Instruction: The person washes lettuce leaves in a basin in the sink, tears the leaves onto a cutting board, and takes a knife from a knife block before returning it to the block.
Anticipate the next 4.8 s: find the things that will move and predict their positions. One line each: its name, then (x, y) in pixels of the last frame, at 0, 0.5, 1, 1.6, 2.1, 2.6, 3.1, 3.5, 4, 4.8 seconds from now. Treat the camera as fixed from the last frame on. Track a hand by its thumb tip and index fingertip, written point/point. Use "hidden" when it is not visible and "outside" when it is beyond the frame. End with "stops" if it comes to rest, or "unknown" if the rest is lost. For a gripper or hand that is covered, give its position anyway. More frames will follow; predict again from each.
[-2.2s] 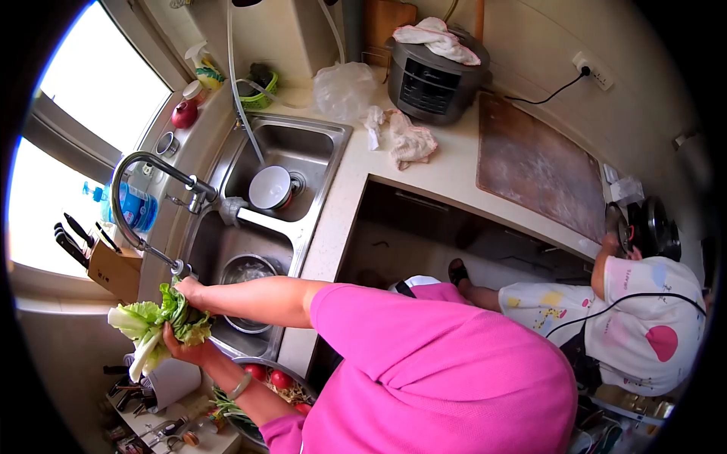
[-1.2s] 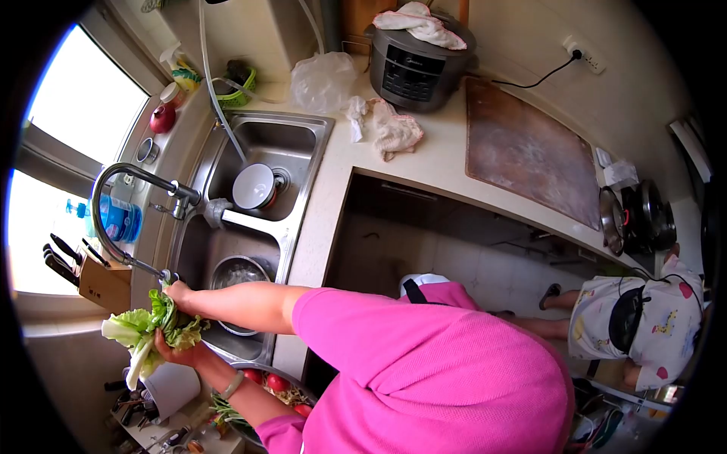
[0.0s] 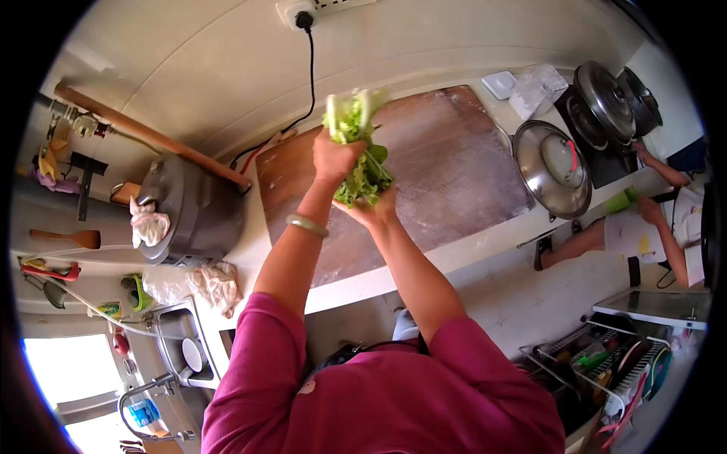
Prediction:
bunch of green lettuce leaves: (357, 159) (402, 173) (403, 172) (394, 172) stops
left hand: (361, 142)/(349, 131) (425, 182)/(412, 140) (391, 154)/(395, 136) (385, 160)/(376, 141) (254, 262)/(253, 241) (223, 422)/(222, 421) (241, 429)/(243, 430) (238, 414)/(240, 412) (229, 412)/(226, 412) (214, 409)/(209, 407)
right hand: (381, 165)/(355, 157) (472, 166)/(463, 169) (461, 149)/(458, 130) (397, 159)/(390, 142) (383, 144)/(376, 132) (250, 297)/(246, 291) (218, 356)/(217, 353) (218, 369)/(216, 365) (204, 354)/(203, 349) (215, 294)/(215, 285)

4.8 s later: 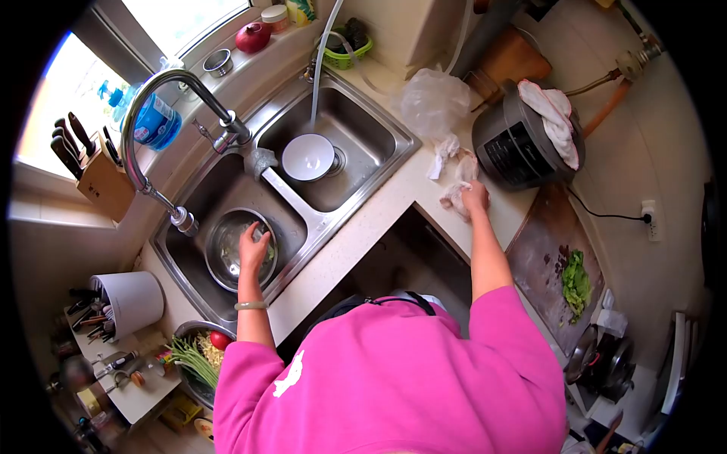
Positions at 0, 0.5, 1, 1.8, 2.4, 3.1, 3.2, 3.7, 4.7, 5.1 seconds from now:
small crumpled white cloth: (442, 157) (442, 157) (419, 152) (346, 176) (451, 220) (451, 211) (447, 210) (437, 207) (436, 178) (436, 178)
stained beige rag with pink edging: (461, 190) (445, 191) (465, 189) stops
left hand: (268, 234)/(256, 223) (266, 225)/(258, 214) (256, 240)/(251, 229) (341, 182)/(342, 162) (448, 217)/(459, 198) (452, 210)/(455, 205) (452, 213)/(454, 202) (379, 230)/(375, 214) (311, 248)/(309, 236) (289, 265)/(285, 253)
right hand: (461, 187)/(466, 182) (451, 170)/(452, 152) (415, 159)/(418, 149) (362, 200)/(357, 174) (483, 196)/(481, 190) (462, 221)/(463, 208) (458, 221)/(458, 209) (438, 220)/(433, 214) (408, 193)/(406, 174) (363, 216)/(360, 202)

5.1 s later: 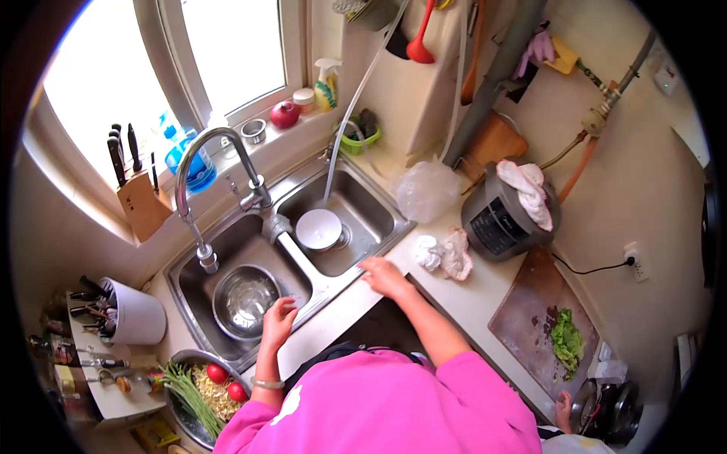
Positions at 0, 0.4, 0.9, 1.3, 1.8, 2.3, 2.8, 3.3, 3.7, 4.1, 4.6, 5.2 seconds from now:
cleaver with black handle: (122, 179) (122, 179) (122, 179) (122, 179) (120, 170) (114, 143) (88, 135) (269, 274) (344, 271) (401, 260) (522, 291) (553, 385)
left hand: (296, 312)/(293, 302) (280, 321)/(277, 311) (263, 354)/(257, 345) (262, 367)/(254, 357) (247, 374)/(240, 367) unknown
right hand: (363, 278)/(361, 266) (334, 283)/(327, 275) (149, 153)/(147, 152) (108, 156)/(118, 146) (109, 140)/(123, 135) (101, 93)/(116, 94) (98, 35)/(112, 37) (314, 354)/(314, 332) (402, 334)/(404, 323) (420, 308)/(430, 279) (517, 316)/(513, 321) (543, 398)/(536, 405)

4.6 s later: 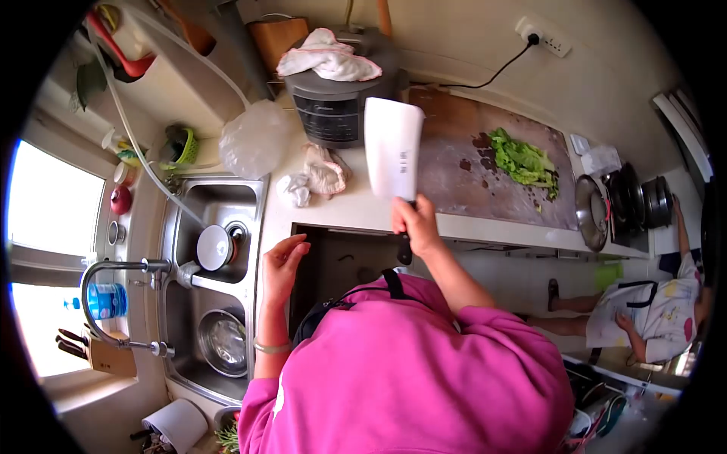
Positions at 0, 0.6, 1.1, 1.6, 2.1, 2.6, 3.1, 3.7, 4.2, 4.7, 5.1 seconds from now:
cleaver with black handle: (394, 162) (521, 239) (554, 245) (571, 228) (571, 222) (571, 215) (568, 234) (507, 243) (437, 238) (307, 274) (215, 308)
left hand: (305, 245)/(306, 235) (379, 245)/(382, 238) (440, 241)/(440, 235) (454, 253)/(453, 244) (412, 258)/(411, 248) (434, 222)/(434, 217) (467, 222)/(468, 218) (448, 233)/(449, 228) (431, 263)/(437, 263) (317, 288)/(318, 296) (228, 316)/(236, 322)
right hand: (396, 201)/(398, 209) (510, 271)/(507, 282) (549, 274)/(546, 283) (559, 263)/(559, 258) (555, 222)/(554, 227) (570, 233)/(566, 239) (567, 251)/(565, 255) (513, 257)/(520, 251) (458, 261)/(465, 251) (362, 294)/(360, 278) (269, 309)/(260, 287)

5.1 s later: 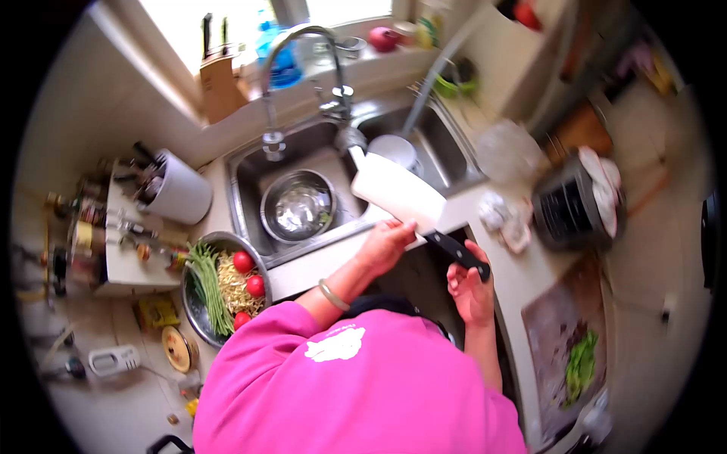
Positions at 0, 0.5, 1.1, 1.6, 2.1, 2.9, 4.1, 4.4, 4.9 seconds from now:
cleaver with black handle: (409, 202) (308, 129) (206, 29) (206, 36) (201, 37) (211, 52) (213, 60) stops
left hand: (413, 220)/(411, 231) (338, 200)/(356, 200) (298, 249)/(305, 245) (288, 246)/(294, 241) (282, 241)/(289, 237) (279, 242)/(286, 238) (285, 258)/(292, 253) (288, 289)/(293, 285) (282, 270)/(286, 266)
right hand: (476, 268)/(471, 243) (400, 115)/(389, 108) outside outside outside (217, 17)/(224, 13) (310, 212)/(309, 210) (379, 243)/(377, 240) (428, 262)/(428, 259)

